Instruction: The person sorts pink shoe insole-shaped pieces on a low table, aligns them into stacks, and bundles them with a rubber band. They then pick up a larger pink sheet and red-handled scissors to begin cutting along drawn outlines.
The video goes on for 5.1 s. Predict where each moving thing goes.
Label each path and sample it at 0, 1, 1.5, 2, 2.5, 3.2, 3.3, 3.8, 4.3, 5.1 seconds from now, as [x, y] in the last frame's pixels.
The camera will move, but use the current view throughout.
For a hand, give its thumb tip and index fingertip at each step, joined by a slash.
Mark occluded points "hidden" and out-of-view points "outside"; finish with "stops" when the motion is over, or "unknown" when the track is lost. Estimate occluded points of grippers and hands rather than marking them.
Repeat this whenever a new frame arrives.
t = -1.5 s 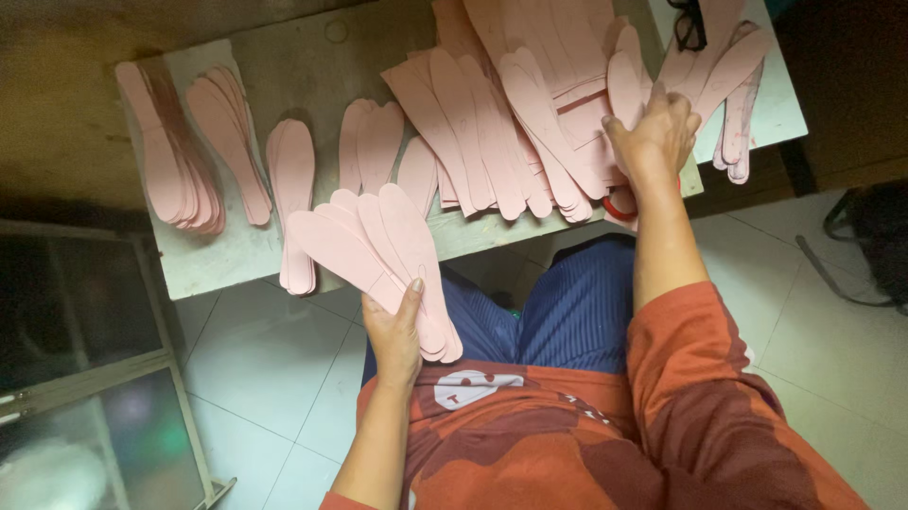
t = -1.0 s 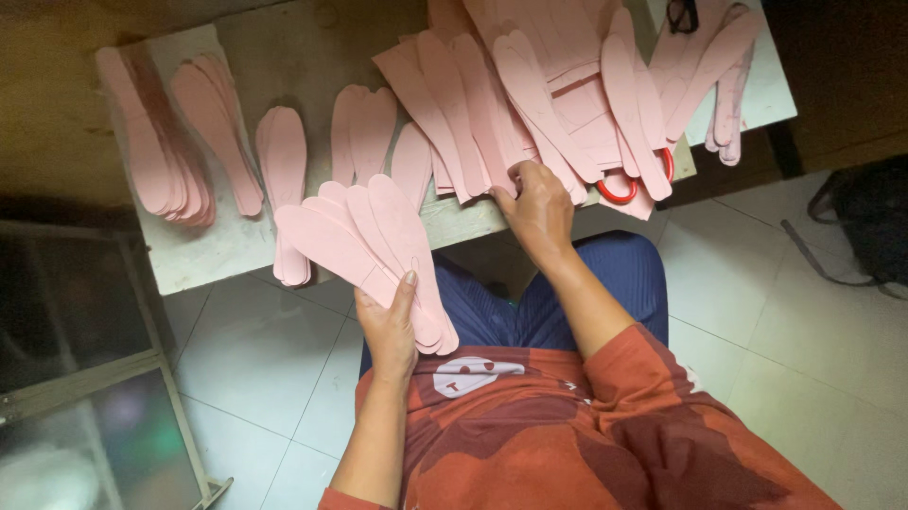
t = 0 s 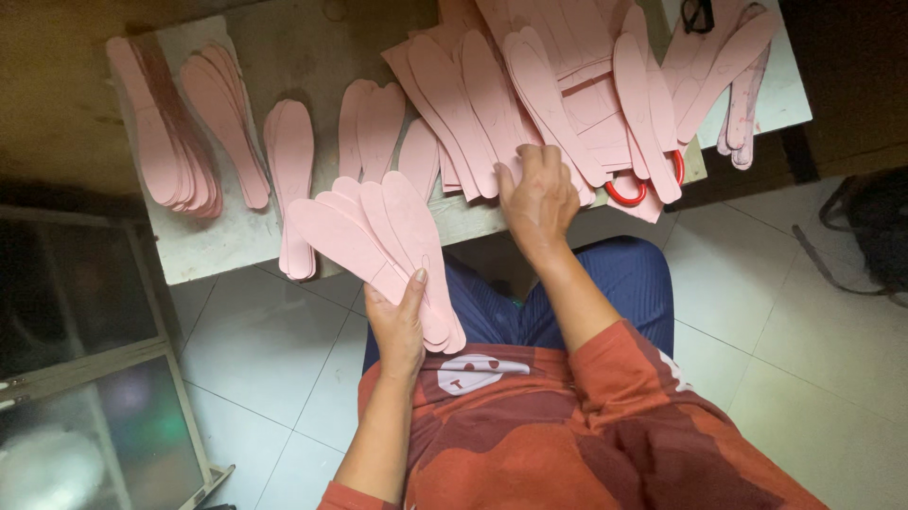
fanned bunch of pink insoles: [383, 252] [415, 250] [414, 247] [414, 245] [420, 244] [421, 243] [419, 242] stops
small bunch of pink insoles: [645, 111] [645, 111] [645, 111] [645, 111] [649, 86] [656, 83] [647, 75] [652, 94] stops
single pink insole: [490, 102] [503, 115] [504, 83] [511, 91] [550, 108] [550, 108] [550, 108] [550, 108] [550, 108] hidden
single pink insole: hidden hidden hidden hidden hidden hidden hidden [457, 113] [480, 116] [520, 110]
left hand: [422, 271]/[390, 250] [449, 274]/[424, 253] [448, 269]/[424, 250] [448, 269]/[422, 249] [453, 268]/[428, 247] [453, 266]/[428, 245] [453, 265]/[428, 245] [448, 266]/[423, 248] [443, 265]/[418, 246] [446, 260]/[414, 244]
right hand: [497, 173]/[519, 155] [502, 163]/[514, 167] [532, 148]/[536, 154] [557, 158]/[558, 161] [642, 145]/[671, 135] [670, 112]/[676, 121] [651, 110]/[664, 107] [504, 198]/[489, 171] [491, 206]/[481, 175] [581, 169]/[571, 161]

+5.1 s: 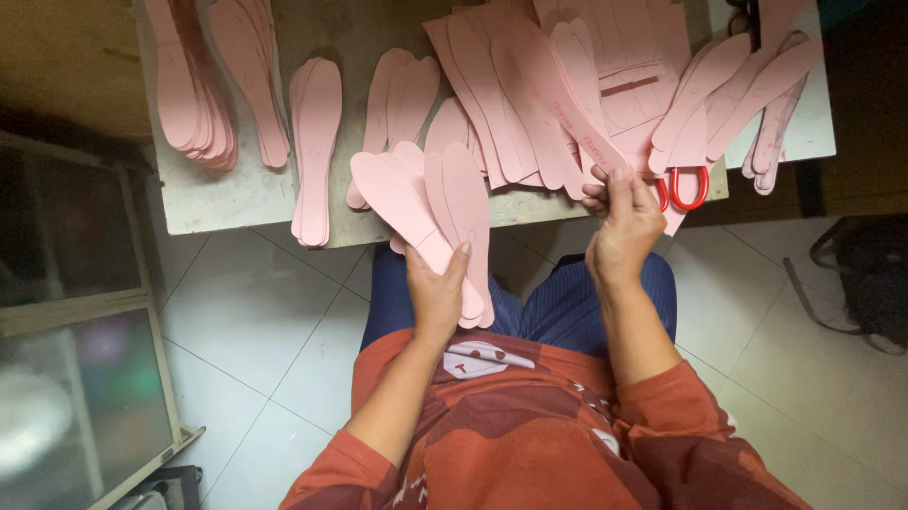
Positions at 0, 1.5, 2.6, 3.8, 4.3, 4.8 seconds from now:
fanned bunch of pink insoles: [436, 224] [492, 235] [498, 227] [468, 219] [455, 220] [486, 224]
small bunch of pink insoles: [694, 102] [694, 102] [694, 102] [729, 72] [714, 70] [746, 54]
single pink insole: [565, 102] [581, 254] [593, 250] hidden hidden hidden
left hand: [467, 245]/[436, 225] [520, 275]/[495, 244] [515, 271]/[515, 241] [482, 244]/[489, 244] [467, 240]/[474, 242] [473, 241]/[496, 244]
right hand: [618, 171]/[608, 162] [584, 254]/[571, 249] [587, 244]/[575, 239] [674, 93]/[734, 83] [691, 105]/[709, 93] [681, 85]/[701, 73]

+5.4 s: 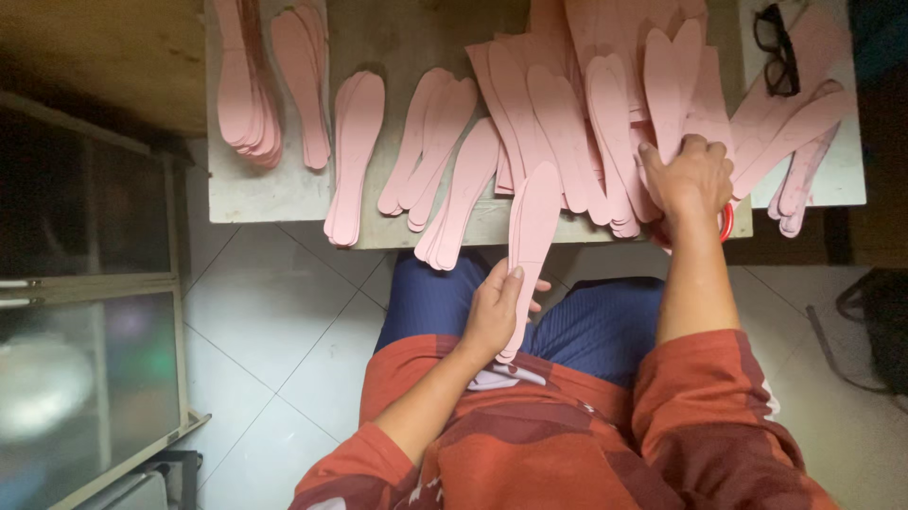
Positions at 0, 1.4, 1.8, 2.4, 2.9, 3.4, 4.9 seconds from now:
fanned bunch of pink insoles: [529, 252] [497, 230] [523, 239] [510, 231] [524, 237] [519, 232] [435, 227]
small bunch of pink insoles: [671, 106] [667, 125] stops
left hand: [517, 268]/[537, 266] [513, 261]/[508, 245] [509, 260]/[524, 248] [507, 254]/[506, 243] [519, 263]/[525, 252] [513, 262]/[514, 251] [451, 246]/[439, 235]
right hand: [645, 148]/[693, 135] [576, 252]/[568, 244] [537, 266]/[536, 255] [552, 256]/[544, 253] [545, 260]/[534, 250] [561, 254]/[545, 246] [542, 152]/[545, 145]

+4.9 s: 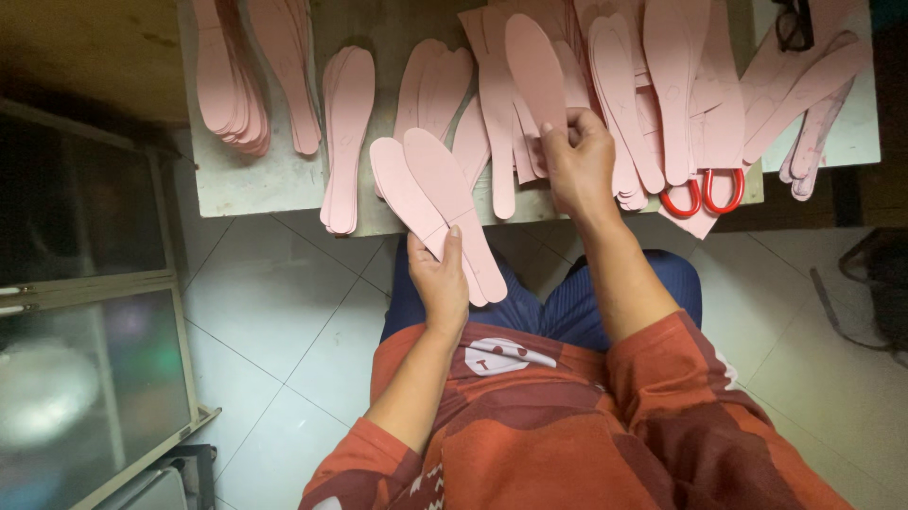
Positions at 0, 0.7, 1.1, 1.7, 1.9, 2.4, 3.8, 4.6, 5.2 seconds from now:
fanned bunch of pink insoles: [437, 210] [485, 195] [548, 211] [539, 208] [646, 170] [707, 173] [550, 112] stops
neat stack of pink insoles: [345, 136] [345, 136] [345, 136] [345, 136] [345, 136] [345, 136] [346, 116] [350, 110] [346, 120]
left hand: [454, 229]/[441, 218] [492, 232]/[481, 219] [516, 238]/[529, 221] [507, 231]/[493, 202] [555, 372]/[609, 313] outside [358, 172]/[322, 167] [348, 171]/[316, 167] [365, 168]/[298, 143]
right hand: [546, 124]/[548, 116] [529, 221]/[515, 211] [570, 227]/[557, 225] [546, 237]/[543, 231] [633, 203]/[630, 195] [689, 204]/[688, 195] [548, 132]/[558, 134] [485, 178]/[495, 147] [416, 192]/[411, 158]

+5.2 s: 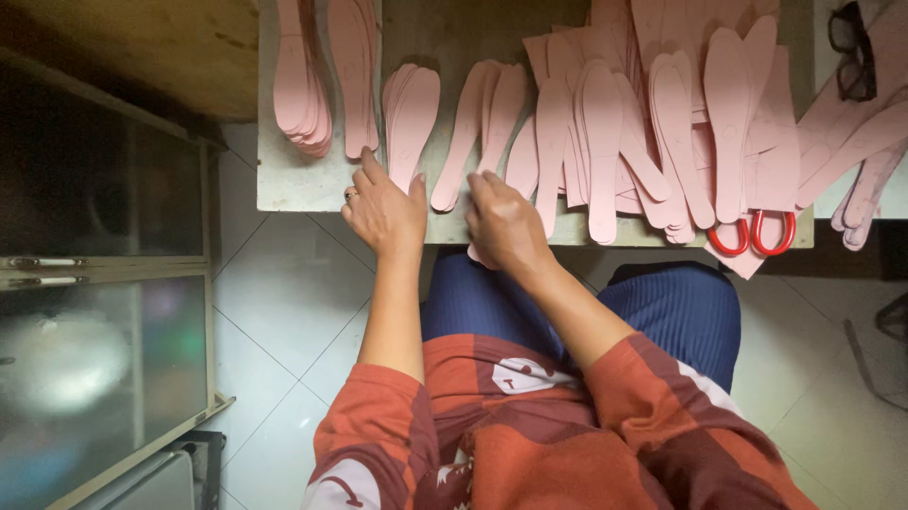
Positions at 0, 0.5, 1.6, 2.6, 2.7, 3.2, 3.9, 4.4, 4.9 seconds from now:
loose stack of pink insoles: [485, 125] [504, 127] [409, 144] [480, 172] [505, 185] [540, 223] [549, 236] [564, 241] [573, 253]
neat stack of pink insoles: [407, 130] [405, 150] stops
left hand: [421, 178]/[362, 149] [464, 166]/[452, 145] [436, 189]/[437, 179] [482, 225]/[485, 203] [509, 229]/[514, 215] [554, 267]/[550, 241] [600, 285]/[579, 257] [577, 268]/[590, 250] [587, 281]/[577, 257]
right hand: [470, 206]/[472, 172] [553, 184]/[561, 164] [505, 200]/[510, 187] [504, 239]/[494, 229] [531, 237]/[525, 229] [598, 249]/[601, 236] [611, 268]/[609, 256] [632, 274]/[617, 262] [613, 275]/[610, 260]

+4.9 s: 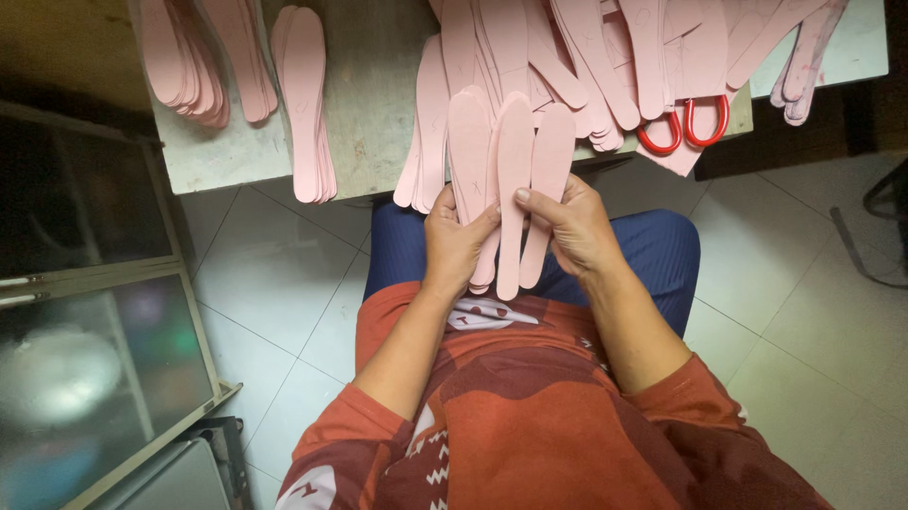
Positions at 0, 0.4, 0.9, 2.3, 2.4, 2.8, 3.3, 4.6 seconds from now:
loose stack of pink insoles: [497, 181] [517, 186] [516, 188] [524, 193] [524, 200] [523, 204] [492, 258] [335, 3]
left hand: [501, 205]/[489, 183] [476, 198]/[488, 176] [500, 199]/[499, 180] [520, 212]/[503, 178] [516, 212]/[516, 192] [506, 204]/[519, 190] [527, 261]/[527, 244] [381, 156]/[367, 130]
right hand: [524, 194]/[523, 179] [551, 177]/[537, 162] [522, 191]/[521, 168] [531, 180]/[502, 183] [537, 175]/[505, 182] [538, 171]/[509, 159] [515, 157]/[503, 127] [390, 27]/[402, 12]

